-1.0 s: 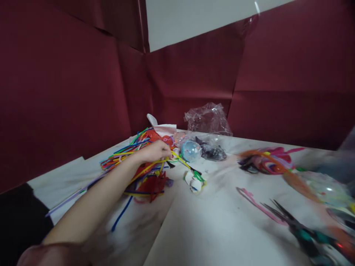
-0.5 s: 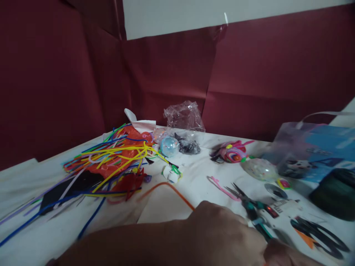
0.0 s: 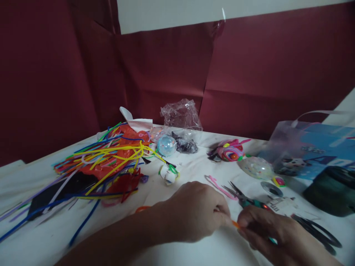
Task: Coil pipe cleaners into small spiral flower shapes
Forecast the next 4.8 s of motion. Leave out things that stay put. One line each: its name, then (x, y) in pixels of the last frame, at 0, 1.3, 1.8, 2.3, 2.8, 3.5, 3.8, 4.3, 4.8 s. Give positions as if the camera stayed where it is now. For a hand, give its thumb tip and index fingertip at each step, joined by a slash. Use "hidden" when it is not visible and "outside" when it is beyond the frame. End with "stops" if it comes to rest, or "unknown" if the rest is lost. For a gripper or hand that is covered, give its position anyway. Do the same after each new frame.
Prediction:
orange pipe cleaner: (234, 224) (204, 247) (164, 257) (185, 248) (163, 261) (176, 245) (160, 261) (205, 246) (204, 244)
left hand: (231, 221)/(234, 226) (260, 215)/(239, 217) (237, 228)/(234, 232) (235, 215)/(231, 216) (220, 217)/(228, 231) (228, 224)/(231, 229) (222, 219)/(229, 230) (243, 215)/(232, 212) (244, 211)/(234, 213)

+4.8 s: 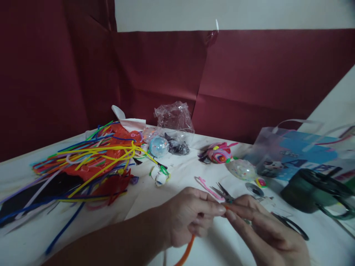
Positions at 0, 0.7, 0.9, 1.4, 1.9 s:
orange pipe cleaner: (190, 245) (173, 250) (169, 255) (193, 253) (178, 253)
left hand: (228, 210)/(218, 213) (219, 211)/(214, 217) (223, 208)/(216, 213) (234, 217)/(218, 214) (222, 220)/(217, 217)
right hand: (229, 214)/(221, 211) (231, 212)/(224, 221) (234, 210)/(230, 216) (235, 222)/(232, 220) (225, 217)/(218, 218)

